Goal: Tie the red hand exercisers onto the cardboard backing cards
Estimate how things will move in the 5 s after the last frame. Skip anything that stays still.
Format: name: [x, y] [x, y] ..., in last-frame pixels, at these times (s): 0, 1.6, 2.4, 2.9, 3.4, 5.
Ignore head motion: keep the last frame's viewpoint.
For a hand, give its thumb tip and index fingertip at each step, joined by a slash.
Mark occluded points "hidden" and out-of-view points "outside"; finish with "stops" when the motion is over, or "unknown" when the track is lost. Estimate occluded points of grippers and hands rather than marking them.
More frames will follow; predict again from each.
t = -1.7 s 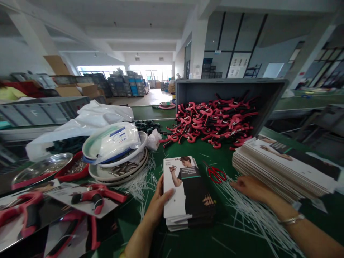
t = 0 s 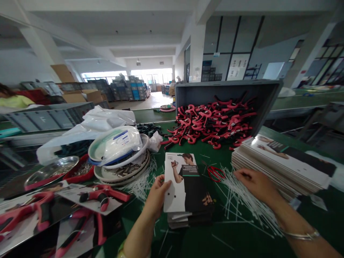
printed cardboard backing card: [184, 182] [186, 164] [194, 182] [193, 186] [172, 178] [188, 178]
white zip tie: [233, 174] [210, 196] hidden hidden [181, 162] [181, 185]
left hand: [173, 180]/[168, 175] [189, 182]/[183, 172] [183, 186]/[182, 174] [181, 188]/[182, 173] [171, 180]/[173, 175] [178, 183]/[176, 169]
right hand: [234, 175]/[235, 180] [191, 176]/[196, 182] unknown

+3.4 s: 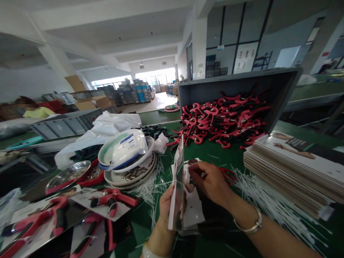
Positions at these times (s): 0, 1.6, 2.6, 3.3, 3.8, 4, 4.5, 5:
printed cardboard backing card: [177, 183] [195, 183] [189, 182] [191, 181] [194, 179] [192, 177] [191, 177] [190, 174]
white zip tie: [187, 166] [187, 190] [188, 183] [189, 173] [189, 167] [190, 167] [190, 167] [191, 162]
white zip tie: hidden hidden hidden [260, 175] [220, 177] [211, 200] [197, 192] [197, 193]
left hand: [177, 185]/[179, 179] [184, 189]/[182, 173] [184, 183]/[177, 171] [181, 187]/[173, 177] [185, 189]/[178, 178] [185, 193]/[178, 176] [185, 195]/[178, 174] [180, 184]/[180, 175]
right hand: [190, 171]/[189, 173] [193, 174]/[189, 170] [226, 163]/[223, 162] [259, 177]/[262, 185] [216, 171]/[218, 177] [204, 195]/[210, 201] [206, 193]/[209, 199] [196, 186]/[196, 191]

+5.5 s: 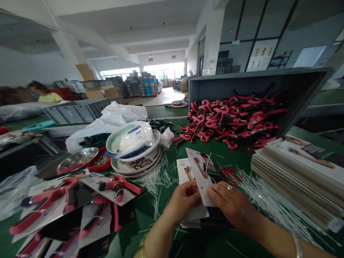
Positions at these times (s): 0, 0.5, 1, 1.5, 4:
printed cardboard backing card: [205, 177] [207, 172] [212, 170] [214, 166] [203, 180]
white zip tie: [207, 163] [212, 162] [213, 161] [214, 159] [199, 174]
white zip tie: [205, 189] [206, 189] [214, 184] [218, 182] [195, 189]
left hand: [206, 193]/[202, 189] [210, 189]/[207, 186] [207, 177]/[207, 181] [216, 172]/[215, 178] [192, 200]/[186, 176]
right hand: [218, 194]/[207, 190] [218, 196]/[215, 187] [220, 185]/[219, 178] [224, 187]/[223, 178] [226, 132]/[223, 136]

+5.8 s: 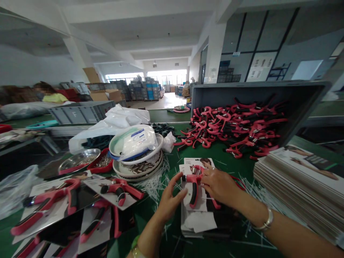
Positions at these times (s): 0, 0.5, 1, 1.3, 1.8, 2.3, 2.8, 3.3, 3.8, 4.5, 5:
printed cardboard backing card: [203, 185] [204, 185] [203, 183] [203, 184] [203, 184] [202, 183] [203, 184] [201, 186] [201, 187] [199, 189] [195, 189]
white zip tie: [199, 199] [204, 198] [203, 198] [203, 198] [203, 198] [203, 197] [205, 198] [205, 200] [201, 198] [195, 197] [193, 193]
left hand: [186, 187]/[182, 172] [203, 166]/[205, 168] [199, 173]/[205, 174] [199, 173]/[205, 174] [200, 173]/[205, 174] [199, 178]/[205, 172] [199, 173]/[202, 175] [199, 185]/[197, 174] [197, 181]/[197, 175] [186, 175]/[182, 168] [188, 192]/[188, 191]
right hand: [203, 184]/[203, 186] [202, 179]/[202, 182] [200, 176]/[201, 182] [200, 176]/[202, 182] [200, 177]/[202, 182] [199, 177]/[204, 181] [202, 176]/[199, 177] [201, 175]/[197, 175] [205, 186]/[201, 189] [209, 199]/[204, 196] [198, 194]/[196, 196]

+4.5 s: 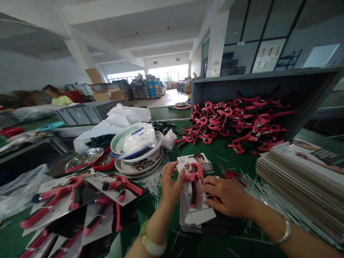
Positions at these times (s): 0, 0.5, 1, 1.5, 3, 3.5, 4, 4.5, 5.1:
printed cardboard backing card: [198, 186] [193, 186] [194, 186] [194, 186] [198, 188] [198, 185] [210, 192] stops
white zip tie: [193, 193] [191, 190] [193, 188] [193, 189] [199, 193] [202, 187] [196, 192] [197, 193] [192, 191]
red and black hand exerciser: [196, 181] [194, 180] [194, 180] [194, 180] [196, 179] [197, 178] [207, 184] stops
left hand: [184, 172]/[180, 165] [187, 189]/[187, 188] [187, 191]/[192, 190] [186, 190]/[191, 191] [198, 197]/[201, 193] [202, 201]/[201, 184] [192, 194]/[193, 188] [195, 193]/[191, 191] [193, 195]/[191, 192]
right hand: [207, 196]/[203, 193] [195, 191]/[194, 193] [198, 187]/[195, 189] [198, 189]/[195, 191] [205, 191]/[202, 195] [210, 187]/[207, 191] [202, 197]/[203, 202] [201, 199]/[203, 203] [202, 207]/[202, 210]

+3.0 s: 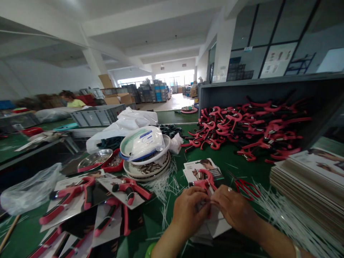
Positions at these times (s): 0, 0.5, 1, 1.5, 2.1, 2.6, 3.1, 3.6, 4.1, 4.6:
printed cardboard backing card: [209, 196] [209, 193] [222, 201] [221, 199] [220, 200] [212, 197] [212, 194] stops
white zip tie: [209, 201] [213, 195] [206, 199] [207, 201] [202, 199] [199, 198] hidden hidden hidden hidden
red and black hand exerciser: [206, 186] [208, 185] [218, 192] [217, 191] [216, 191] [208, 189] [209, 187] stops
red-handled scissors: [246, 187] [246, 187] [246, 187] [246, 187] [246, 187] [241, 185] [263, 187] [240, 206] [226, 196] [227, 199]
left hand: [208, 205]/[211, 202] [213, 210]/[211, 192] [202, 202]/[202, 195] [205, 201]/[201, 198] [203, 203]/[201, 200] [198, 198]/[195, 195] [207, 189]/[209, 195] [207, 190]/[206, 197] [210, 193]/[208, 200] [204, 186]/[203, 194]
right hand: [216, 199]/[213, 204] [222, 196]/[219, 200] [213, 205]/[214, 211] [212, 208]/[214, 212] [213, 217]/[213, 220] [249, 190]/[242, 187] [258, 187]/[254, 186] [245, 210]/[231, 191] [233, 195]/[222, 187] [234, 201]/[223, 194]

